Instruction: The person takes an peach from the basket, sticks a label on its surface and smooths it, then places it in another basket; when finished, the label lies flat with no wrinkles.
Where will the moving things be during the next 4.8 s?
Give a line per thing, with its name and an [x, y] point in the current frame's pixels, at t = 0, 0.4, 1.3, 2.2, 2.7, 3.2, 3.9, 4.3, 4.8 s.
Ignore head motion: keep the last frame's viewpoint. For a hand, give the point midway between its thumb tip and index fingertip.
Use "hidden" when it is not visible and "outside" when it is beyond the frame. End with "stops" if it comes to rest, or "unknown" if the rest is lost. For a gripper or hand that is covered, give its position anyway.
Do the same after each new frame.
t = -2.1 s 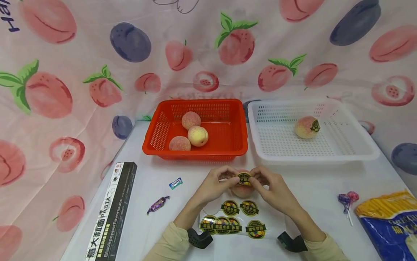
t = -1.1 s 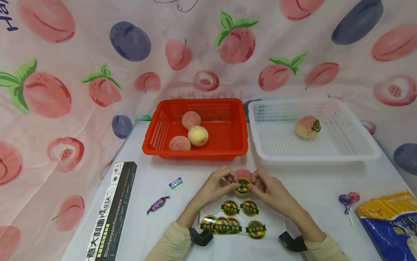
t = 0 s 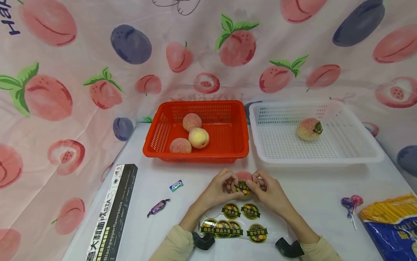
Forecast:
pink peach: [243, 184] [244, 184] [243, 185] [243, 183] [254, 151] [279, 124] [317, 122] [327, 122] [331, 134]
round black and gold label: [243, 188] [244, 187] [241, 187] [239, 187] [250, 154] [276, 125] [317, 121] [327, 122] [331, 133]
left hand: [241, 190] [242, 191] [244, 182] [246, 179] [255, 147] [279, 119] [319, 116] [331, 118] [335, 130]
right hand: [251, 184] [250, 183] [263, 174] unknown

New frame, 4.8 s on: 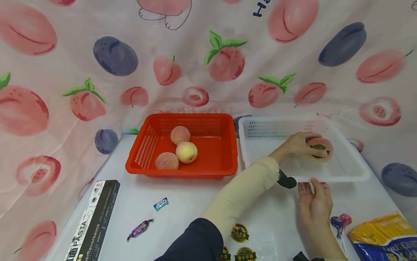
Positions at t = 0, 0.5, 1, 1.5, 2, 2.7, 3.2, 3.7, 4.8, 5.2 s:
pink peach: [319, 150] [318, 163] [315, 164] [311, 165] stops
round black and gold label: [319, 149] [318, 166] [316, 163] [310, 166] stops
left hand: [323, 146] [323, 160] [319, 160] [312, 153] [265, 173] [193, 177] [184, 171] stops
right hand: [314, 179] [314, 177] [315, 178] [316, 175] [347, 181] [330, 164] [265, 143] [214, 136] [183, 145] [185, 143]

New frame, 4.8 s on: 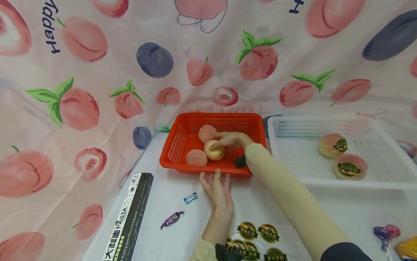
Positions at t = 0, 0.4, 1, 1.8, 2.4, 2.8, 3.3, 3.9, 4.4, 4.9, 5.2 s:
yellow-pink peach: [214, 150] [217, 147] [222, 145] [248, 169] [263, 202] stops
round black and gold label: [248, 231] [248, 231] [248, 231] [248, 231] [248, 231] [248, 231] [248, 231] [248, 231] [253, 237] [259, 238] [257, 236]
clear sheet of labels: [259, 247] [259, 247] [259, 247] [259, 247] [259, 247] [259, 247] [259, 247] [258, 248] [264, 255] stops
left hand: [213, 168] [213, 168] [212, 168] [213, 167] [217, 168] [238, 193] [234, 219] [232, 221] [244, 227] [248, 229] [248, 225]
right hand: [211, 144] [214, 142] [221, 139] [251, 166] [265, 199] [262, 200] [265, 201] [281, 217] [261, 231] [257, 231] [256, 231]

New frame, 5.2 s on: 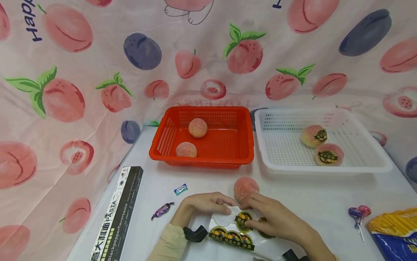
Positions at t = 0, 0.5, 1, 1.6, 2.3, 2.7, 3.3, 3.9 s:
round black and gold label: [244, 221] [246, 218] [243, 216] [248, 197] [246, 193] stops
left hand: [236, 212] [236, 209] [237, 209] [235, 190] [242, 186] [242, 189] [246, 196] [243, 192]
right hand: [243, 217] [246, 215] [248, 213] [251, 194] [250, 188] [250, 191] [252, 195] [256, 188]

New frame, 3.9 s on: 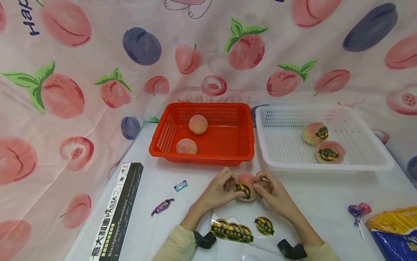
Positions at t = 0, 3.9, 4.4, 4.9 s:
yellow-pink peach: [246, 187] [301, 145] stops
round black and gold label: [243, 191] [309, 147] stops
left hand: [243, 190] [308, 141] [309, 139] [280, 146]

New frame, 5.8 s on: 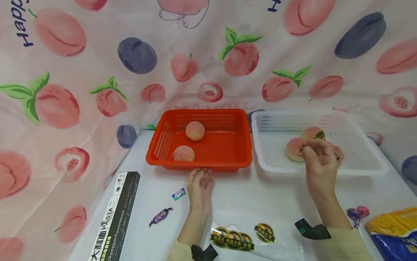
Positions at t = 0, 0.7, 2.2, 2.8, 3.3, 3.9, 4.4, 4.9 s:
pink peach: [195, 130] [195, 130] [195, 131] [203, 125] [236, 153] [256, 195] [254, 189] [254, 189]
left hand: [204, 169] [199, 164] [199, 164] [199, 163] [199, 163] [202, 164] [241, 201] [245, 217]
right hand: [308, 145] [234, 112] [193, 124] [204, 116] [239, 145] [256, 188] [260, 183] [269, 213]

